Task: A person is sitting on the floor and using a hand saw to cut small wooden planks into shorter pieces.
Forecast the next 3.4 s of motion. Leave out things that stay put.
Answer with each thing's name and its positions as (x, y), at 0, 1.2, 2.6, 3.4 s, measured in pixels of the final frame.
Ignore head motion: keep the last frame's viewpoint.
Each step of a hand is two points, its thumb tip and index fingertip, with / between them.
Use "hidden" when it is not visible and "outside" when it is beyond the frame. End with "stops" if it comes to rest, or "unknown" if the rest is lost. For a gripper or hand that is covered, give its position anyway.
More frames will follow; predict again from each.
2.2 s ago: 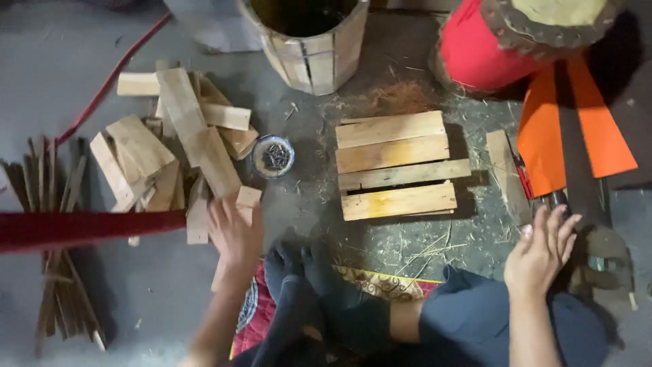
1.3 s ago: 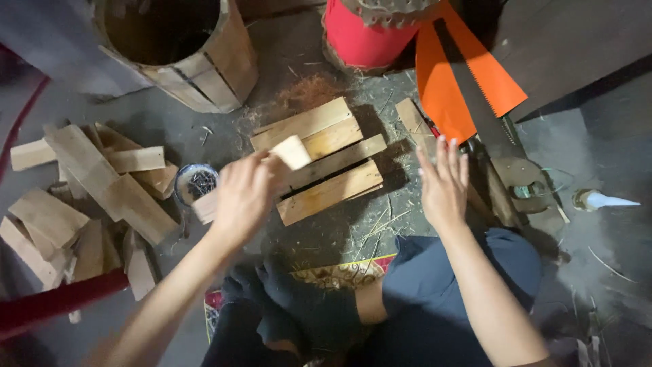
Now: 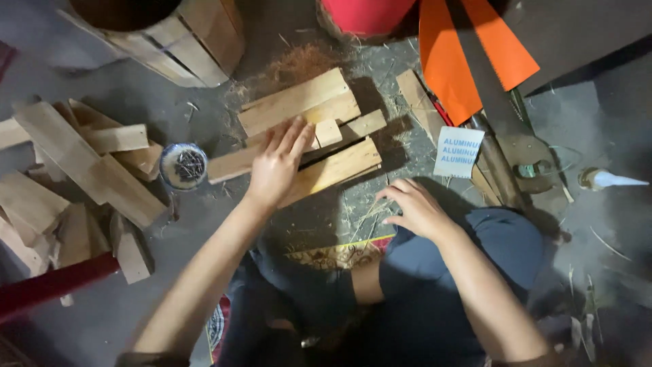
bunch of thin wood splinters: (375, 211) (392, 200) (340, 215) (325, 218)
right hand: (389, 223)/(382, 200) (399, 208)/(402, 191) (341, 222)/(349, 218) (338, 218)/(340, 217)

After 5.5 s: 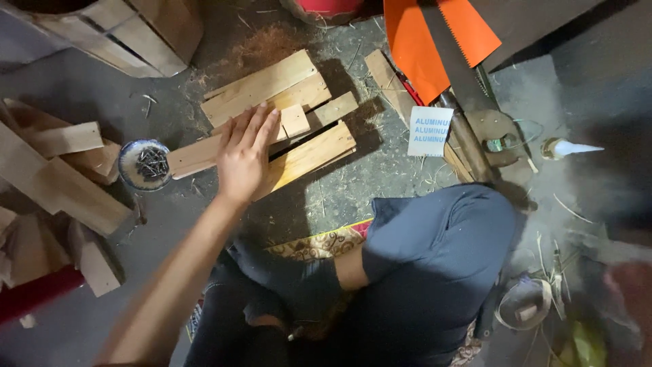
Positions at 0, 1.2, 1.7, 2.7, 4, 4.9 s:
small wooden plank with a cut mark: (239, 142) (239, 141) (241, 140) (235, 120) (242, 112) (232, 111)
hand saw with wooden handle: (469, 92) (469, 92) (461, 75) (480, 80) (289, 170) (268, 180)
left hand: (272, 145)/(275, 108) (274, 146)/(272, 107) (266, 133)/(265, 107) (258, 114)/(251, 91) (257, 105)/(248, 90) (245, 100)/(243, 88)
right hand: (595, 262)/(591, 276) (493, 143)/(500, 137) (503, 163)/(490, 150) (554, 138)/(522, 142) (383, 252)/(383, 247) (380, 256)/(381, 253)

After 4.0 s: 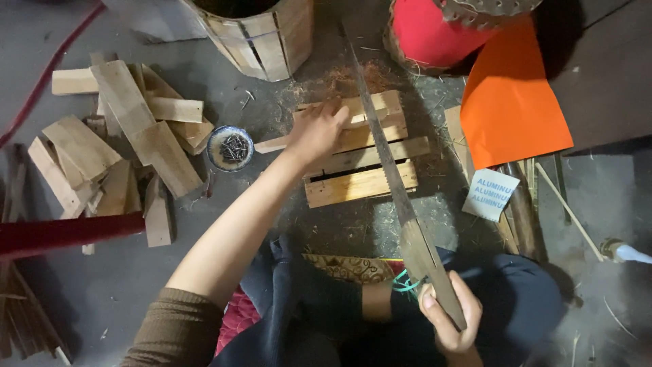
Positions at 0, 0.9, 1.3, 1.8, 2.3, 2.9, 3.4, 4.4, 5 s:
small wooden plank with a cut mark: (328, 129) (319, 126) (320, 123) (319, 123) (322, 123) (325, 124) (327, 118) stops
hand saw with wooden handle: (397, 194) (393, 189) (393, 188) (390, 189) (385, 183) (386, 180) (383, 165) (380, 172) (379, 161)
left hand: (343, 128)/(340, 112) (334, 120)/(336, 110) (336, 123)/(337, 109) (334, 120)/(336, 109) (336, 114)/(334, 109) (339, 114)/(342, 111) (340, 120)/(344, 111) (341, 110)/(339, 98) (335, 117)/(343, 98)
right hand: (427, 299)/(427, 294) (422, 301)/(425, 299) (419, 300)/(421, 298) (419, 304)/(420, 302) (410, 293)/(412, 291) (397, 298)/(406, 277) (393, 279)/(393, 280) (395, 273)/(392, 272) (392, 267)/(390, 268)

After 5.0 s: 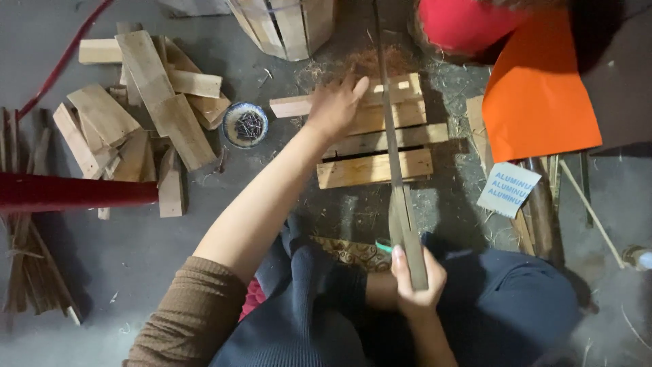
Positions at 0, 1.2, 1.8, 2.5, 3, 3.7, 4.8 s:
hand saw with wooden handle: (393, 148) (393, 145) (392, 141) (393, 140) (393, 141) (388, 130) (386, 128)
right hand: (399, 256)/(397, 257) (403, 253)/(400, 256) (403, 251)/(402, 254) (404, 253)/(403, 257) (402, 249)/(400, 255) (396, 237)/(395, 243) (392, 228)/(390, 253)

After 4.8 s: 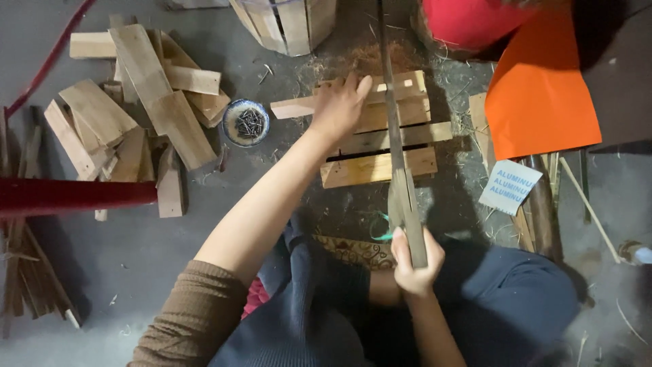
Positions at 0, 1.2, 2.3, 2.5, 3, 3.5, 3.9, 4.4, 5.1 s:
hand saw with wooden handle: (393, 127) (397, 117) (393, 109) (395, 112) (399, 112) (397, 128) (396, 140) (398, 151) (395, 133)
left hand: (359, 91)/(364, 81) (359, 93)/(363, 77) (357, 96)/(363, 80) (364, 104)/(368, 84) (359, 94)/(371, 80) stops
right hand: (399, 229)/(397, 255) (404, 230)/(405, 236) (401, 215)/(400, 224) (404, 214)/(403, 245) (409, 212)/(408, 244) (405, 235)/(404, 234) (404, 248)/(402, 248) (410, 262)/(407, 255) (392, 250)/(405, 258)

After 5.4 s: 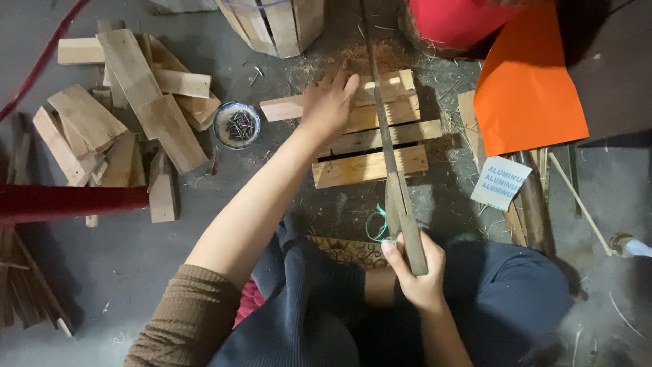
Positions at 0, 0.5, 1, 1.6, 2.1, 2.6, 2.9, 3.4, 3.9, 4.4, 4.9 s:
hand saw with wooden handle: (385, 135) (387, 135) (386, 134) (383, 139) (386, 134) (390, 131) (391, 150) (388, 134) (385, 122) (385, 131) (386, 137)
right hand: (387, 247)/(396, 253) (398, 240)/(394, 246) (392, 239)/(392, 241) (390, 249)/(393, 245) (396, 247)/(395, 248) (397, 242)/(397, 246) (399, 260)/(399, 266) (397, 243)/(397, 246) (393, 234)/(393, 239) (396, 242)/(395, 244) (397, 248)/(397, 255)

